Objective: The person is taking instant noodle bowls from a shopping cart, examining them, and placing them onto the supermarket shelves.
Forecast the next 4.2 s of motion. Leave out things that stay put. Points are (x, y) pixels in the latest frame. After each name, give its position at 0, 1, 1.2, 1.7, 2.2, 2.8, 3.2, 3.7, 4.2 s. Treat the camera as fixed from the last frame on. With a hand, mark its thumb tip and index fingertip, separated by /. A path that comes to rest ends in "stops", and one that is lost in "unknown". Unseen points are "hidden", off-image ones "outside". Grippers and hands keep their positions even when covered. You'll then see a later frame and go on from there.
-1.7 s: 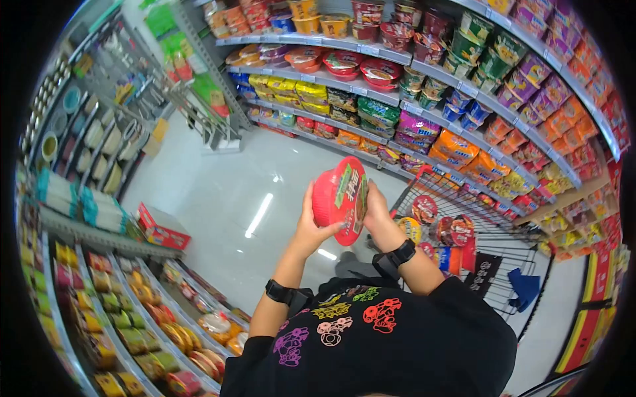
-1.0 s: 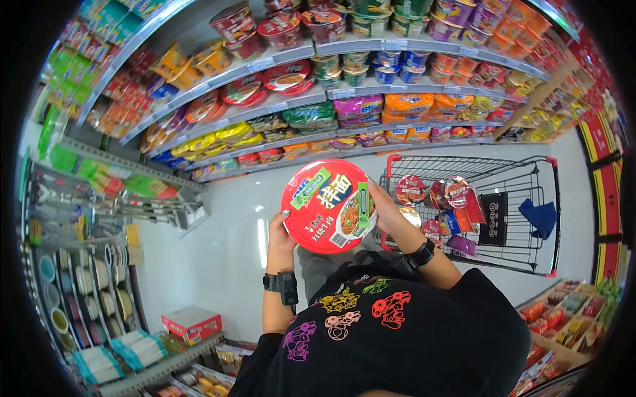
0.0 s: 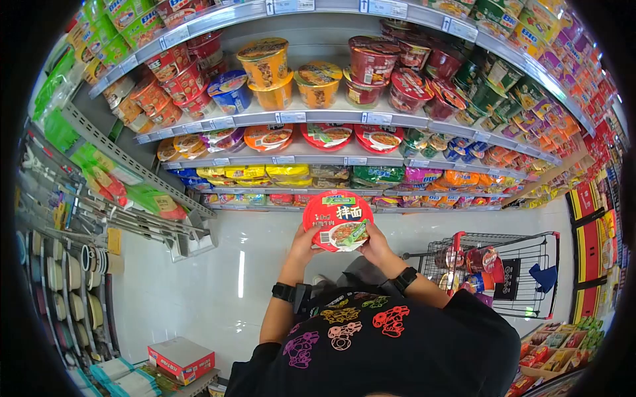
red flat noodle bowl with green label: (338, 220) (328, 140) (328, 142) (330, 136) stops
left hand: (319, 224)/(318, 217) (321, 130)/(317, 129) (318, 129)/(316, 129) (307, 141)/(295, 134) (304, 257)/(305, 256) (407, 336)/(400, 332) (456, 382)/(447, 384) (510, 310)/(509, 316) (501, 272)/(496, 274)
right hand: (368, 221)/(357, 219) (352, 126)/(346, 132) (348, 125)/(343, 130) (357, 127)/(356, 126) (373, 244)/(371, 244) (427, 357)/(424, 355) outside/(451, 395) (499, 353)/(498, 349) (522, 289)/(518, 289)

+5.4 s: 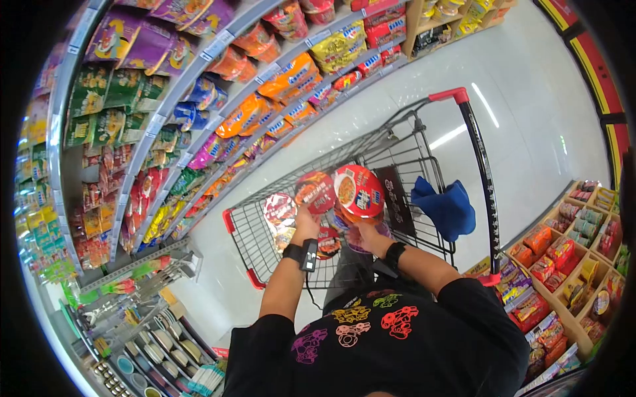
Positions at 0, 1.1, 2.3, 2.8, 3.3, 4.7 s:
dark red tall noodle cup: (315, 193) (312, 208) (267, 394) outside outside (142, 333)
left hand: (307, 201)/(309, 205) (304, 211)/(298, 197) outside outside outside (150, 336)/(146, 325)
right hand: (354, 223)/(351, 227) (316, 216)/(324, 211) outside/(277, 376) outside outside (147, 336)/(132, 312)

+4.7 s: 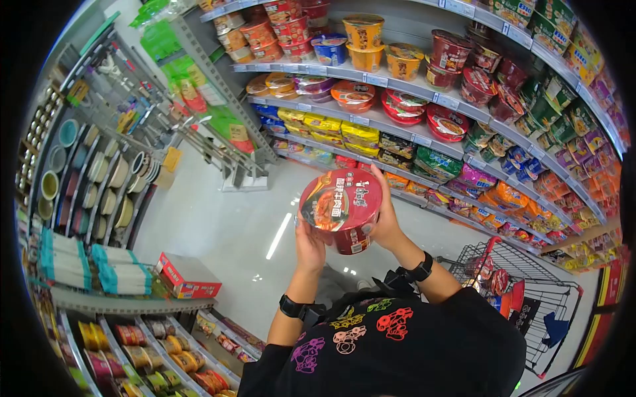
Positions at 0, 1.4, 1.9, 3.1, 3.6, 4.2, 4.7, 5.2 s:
dark red tall noodle cup: (341, 208) (475, 65) (495, 71) (522, 87) stops
left hand: (295, 218)/(308, 197) (463, 69)/(457, 41) (490, 88)/(478, 56) (470, 101)/(462, 74) (402, 185)/(403, 185) (393, 266)/(387, 265) (412, 373)/(408, 370) (492, 361)/(486, 368)
right hand: (355, 229)/(376, 165) (493, 91)/(491, 86) (517, 92)/(511, 83) (501, 100)/(508, 98) (443, 217)/(440, 216) (375, 339)/(363, 338) outside/(380, 394) (489, 385)/(488, 380)

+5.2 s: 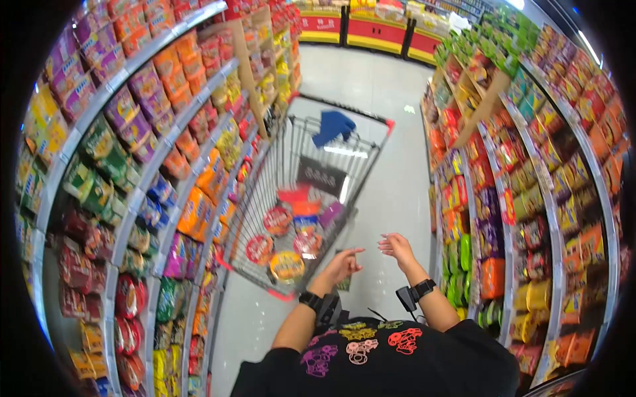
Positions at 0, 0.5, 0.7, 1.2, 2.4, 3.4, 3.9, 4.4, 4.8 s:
red flat noodle bowl with blue BIG logo: (294, 196) (294, 192) (295, 195) (295, 207) (292, 208) (286, 252) (307, 349) (303, 388) outside
left hand: (352, 250)/(363, 251) (282, 220)/(287, 221) (276, 227)/(280, 229) (282, 197)/(285, 203) (291, 185)/(284, 188) (316, 257)/(294, 268) outside outside outside
right hand: (388, 235)/(382, 236) (312, 191)/(311, 197) (307, 187)/(307, 194) (310, 180)/(314, 189) (302, 180)/(305, 180) (306, 230)/(297, 231) (340, 343)/(338, 358) outside outside

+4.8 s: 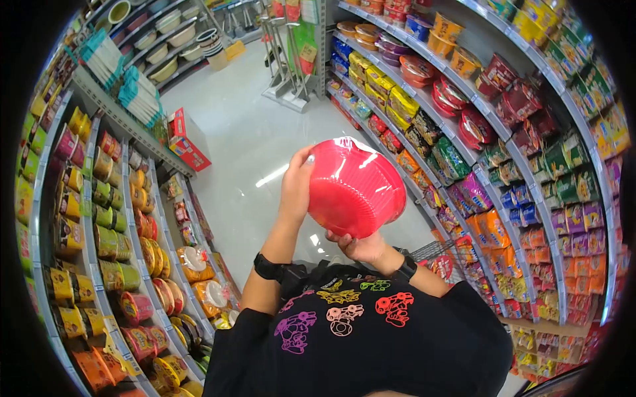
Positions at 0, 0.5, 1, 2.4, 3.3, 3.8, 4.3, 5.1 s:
red flat noodle bowl with blue BIG logo: (355, 189) (318, 171) (305, 172) (236, 173) (202, 186) (217, 170) (217, 154) (217, 155)
left hand: (308, 158)/(317, 150) (298, 146)/(294, 127) (285, 151)/(281, 129) (217, 160)/(213, 133) (185, 167)/(185, 150) (195, 161)/(193, 137) (191, 159)/(181, 130) (193, 162)/(185, 133)
right hand: (356, 207)/(325, 219) (307, 176)/(270, 203) (294, 180)/(262, 209) (233, 181)/(212, 210) (202, 192)/(181, 223) (240, 178)/(203, 198) (253, 164)/(215, 187) (258, 168)/(221, 196)

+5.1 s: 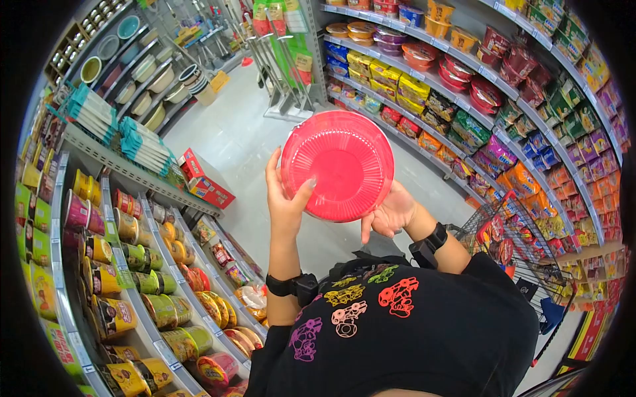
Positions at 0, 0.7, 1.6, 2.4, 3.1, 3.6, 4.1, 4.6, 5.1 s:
red flat noodle bowl with blue BIG logo: (337, 166) (337, 175) (355, 188) (365, 152) (324, 167) (356, 135) (412, 65) (422, 55) (430, 47)
left hand: (314, 179)/(280, 151) (306, 180)/(275, 156) (326, 180)/(294, 148) (346, 188)/(318, 159) (300, 188)/(270, 157) (337, 151)/(311, 125) (381, 59)/(376, 63) (393, 47)/(405, 52) (411, 41)/(417, 48)
right hand: (379, 171)/(354, 209) (378, 177)/(361, 193) (389, 186)/(389, 160) (397, 176)/(406, 160) (364, 200)/(368, 176) (384, 161)/(392, 148) (421, 82)/(442, 64) (429, 71)/(429, 64) (431, 57)/(430, 49)

